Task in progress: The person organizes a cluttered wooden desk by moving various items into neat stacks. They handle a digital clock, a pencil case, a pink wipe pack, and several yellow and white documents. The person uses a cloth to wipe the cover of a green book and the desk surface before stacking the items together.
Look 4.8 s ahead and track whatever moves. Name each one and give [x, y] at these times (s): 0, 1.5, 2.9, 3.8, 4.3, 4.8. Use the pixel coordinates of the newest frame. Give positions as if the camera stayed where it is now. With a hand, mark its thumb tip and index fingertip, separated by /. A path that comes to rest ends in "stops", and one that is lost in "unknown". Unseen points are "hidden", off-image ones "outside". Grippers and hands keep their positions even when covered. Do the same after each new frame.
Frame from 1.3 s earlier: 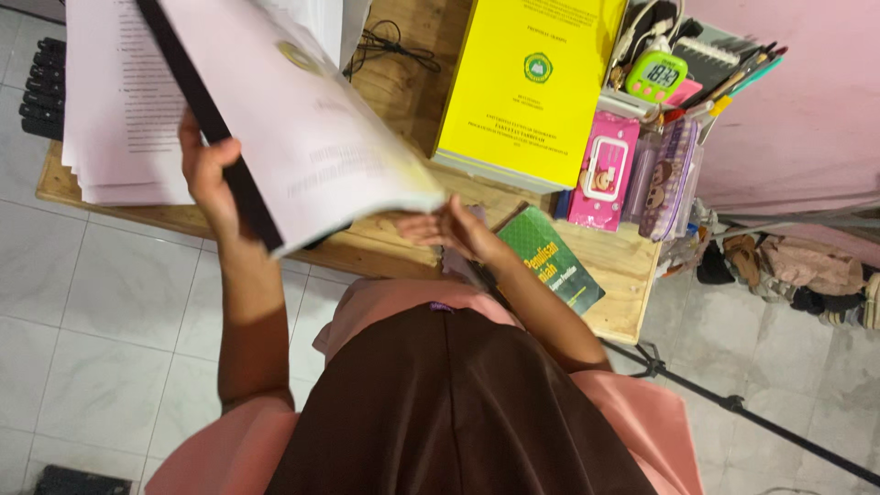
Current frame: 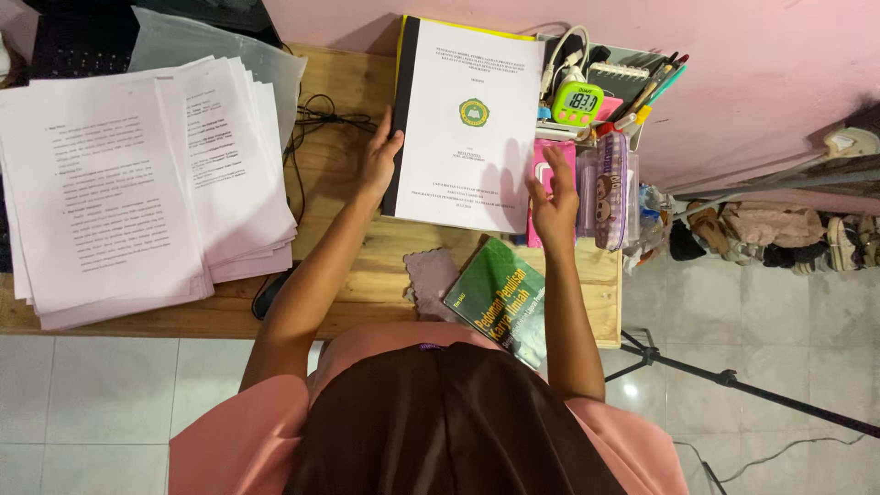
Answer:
white bound thesis with black spine: [465, 124] [459, 125] [456, 194] stops
green book: [500, 300] [500, 300] [445, 334] [462, 92] [459, 76] [455, 81]
left hand: [401, 134]/[389, 107] [381, 182]/[383, 152] [424, 338]/[439, 326] [434, 169]/[420, 119] [428, 147]/[416, 98] [419, 148]/[409, 109]
right hand: [529, 180]/[547, 151] [507, 208]/[534, 182] [478, 403]/[468, 379] [491, 180]/[490, 142] [485, 157]/[486, 123] [480, 159]/[480, 127]

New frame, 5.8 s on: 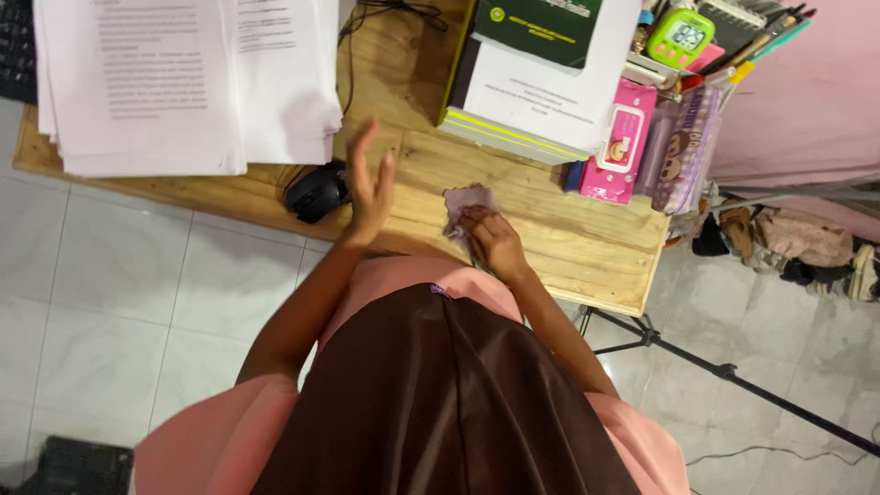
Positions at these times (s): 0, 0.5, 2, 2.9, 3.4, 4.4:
small mauve cloth: [467, 213] [488, 63] [523, 4] outside outside outside
left hand: [391, 153]/[377, 124] [430, 148]/[424, 112] [472, 23]/outside [669, 306]/[684, 312] [643, 242]/[645, 254] [475, 45]/outside
right hand: [469, 228]/[469, 222] [485, 102]/[482, 80] [477, 51]/[505, 6] outside [465, 5]/outside outside

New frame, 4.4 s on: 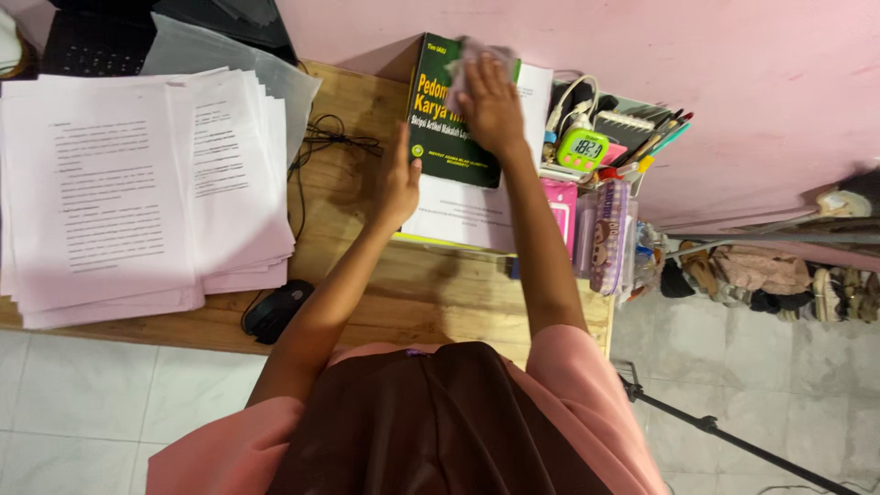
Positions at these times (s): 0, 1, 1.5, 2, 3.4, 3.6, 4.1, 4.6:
green book: [459, 113] [454, 216] [440, 147] [451, 173] [434, 149] [436, 150] [441, 148] [440, 161]
small mauve cloth: [480, 71] [548, 261] [555, 244] [428, 196] [472, 147] [478, 171] [395, 137] [442, 97]
left hand: [420, 162]/[407, 124] [435, 276]/[446, 254] [417, 198]/[424, 184] [400, 231]/[378, 201] [398, 200]/[388, 186] [396, 207]/[388, 188] [393, 214]/[389, 196] [395, 221]/[385, 195]
right hand: [459, 99]/[469, 61] [563, 262]/[565, 250] [570, 256]/[573, 244] [428, 232]/[428, 190] [443, 173]/[470, 135] [446, 196]/[474, 160] [383, 170]/[384, 128] [424, 124]/[436, 85]

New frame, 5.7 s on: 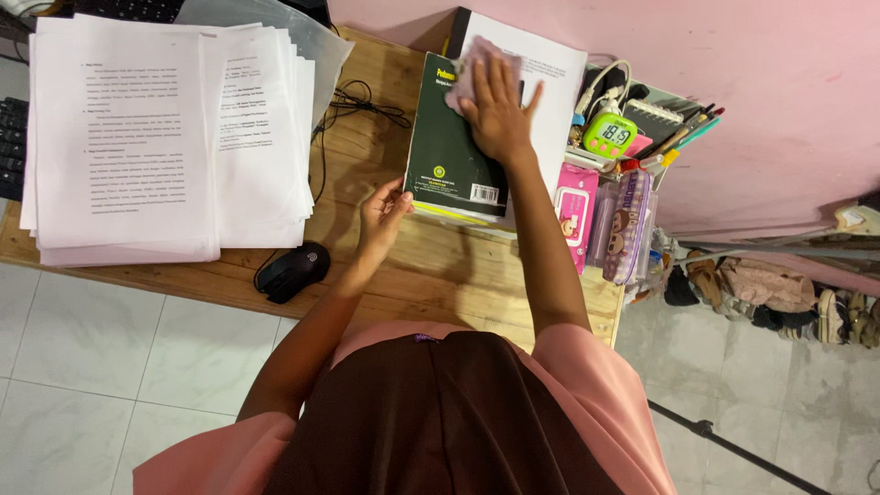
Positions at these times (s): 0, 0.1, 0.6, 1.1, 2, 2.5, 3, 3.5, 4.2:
green book: [461, 135] [460, 135] [388, 173] [292, 166] [302, 198] [311, 218] [329, 217] [340, 222] [348, 208]
small mauve cloth: [484, 77] [503, 104] [510, 124] [450, 120] [509, 51] [524, 157] [443, 150] [506, 65] [427, 170]
left hand: [408, 195]/[408, 177] [408, 194]/[409, 177] [318, 219]/[321, 210] [213, 221]/[220, 210] [245, 224]/[247, 219] [260, 239]/[264, 231] [297, 249]/[279, 229] [330, 270]/[325, 255] [352, 270]/[353, 264]
right hand: [463, 98]/[476, 60] [479, 128]/[496, 90] [488, 151]/[508, 114] [431, 158]/[442, 108] [475, 70]/[503, 33] [485, 180]/[524, 145] [401, 193]/[434, 146] [466, 66]/[488, 33] [410, 215]/[407, 166]

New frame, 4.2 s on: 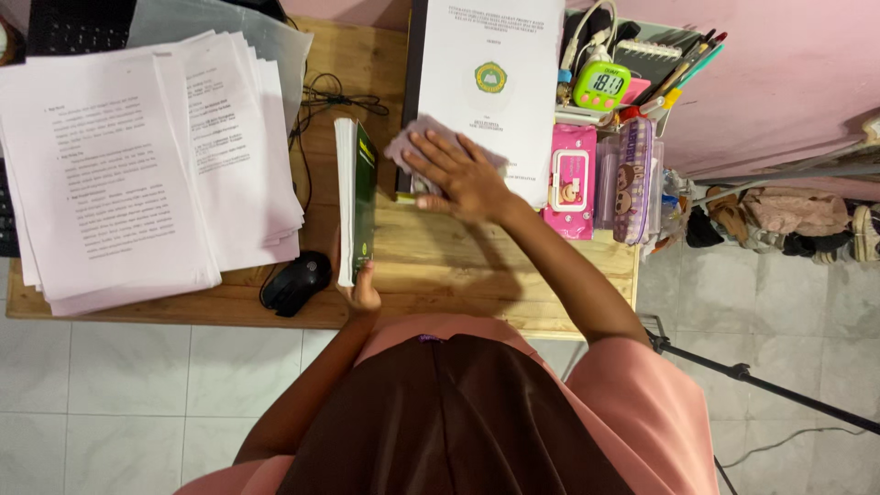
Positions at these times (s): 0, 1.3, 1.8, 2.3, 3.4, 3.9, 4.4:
green book: [355, 203] [353, 202] [339, 191] [373, 145] [452, 54] [455, 50] [430, 69]
small mauve cloth: [429, 151] [445, 68] [498, 72] [445, 243] [452, 233] stops
left hand: [369, 266]/[369, 259] [361, 260]/[352, 249] [356, 249]/[356, 243] [342, 181]/[340, 159] [409, 75]/[394, 40] [410, 72]/[397, 33] [359, 80]/[318, 50]
right hand: [419, 202]/[407, 150] [427, 104]/[421, 61] [462, 109]/[473, 60] [480, 270]/[450, 232] [463, 114]/[504, 69] [461, 109]/[499, 68] [480, 96]/[502, 61]

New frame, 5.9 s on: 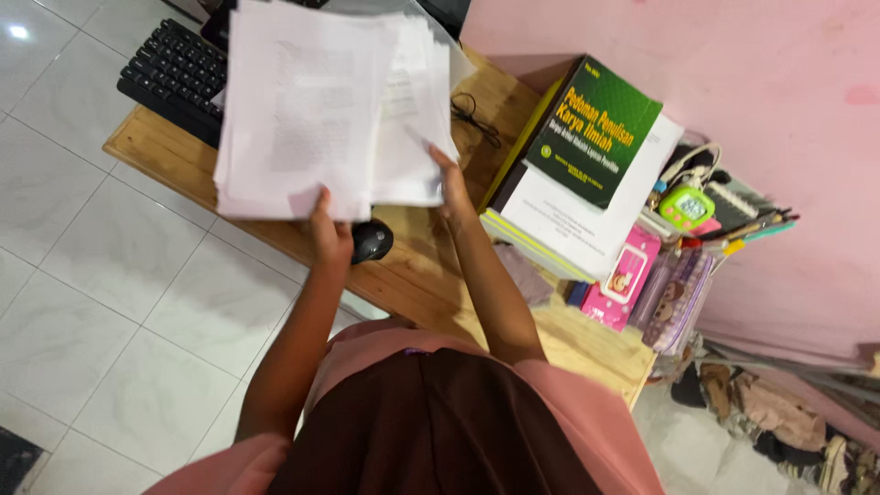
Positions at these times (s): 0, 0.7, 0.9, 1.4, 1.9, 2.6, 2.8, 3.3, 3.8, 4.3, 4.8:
stack of loose printed papers: [330, 113] [366, 122] [383, 122] [379, 122] [379, 116] [513, 253] [548, 326] [512, 306] [518, 303] [506, 306] [506, 306]
left hand: [325, 187]/[326, 184] [297, 167]/[263, 169] [332, 171]/[309, 173] [334, 167]/[318, 160] [337, 162]/[324, 148] [453, 279]/[469, 264] [471, 342]/[485, 338] [469, 345]/[472, 346] [421, 332]/[410, 330] [460, 320]/[452, 316] [412, 248]/[409, 227]
right hand: [430, 150]/[419, 147] [459, 165]/[461, 150] [471, 154]/[464, 151] [447, 140]/[453, 151] [423, 133]/[434, 118] [621, 342]/[633, 293] [640, 374]/[647, 325] [587, 330]/[595, 287] [603, 311]/[617, 292] [624, 296]/[622, 291] [588, 290]/[589, 287]

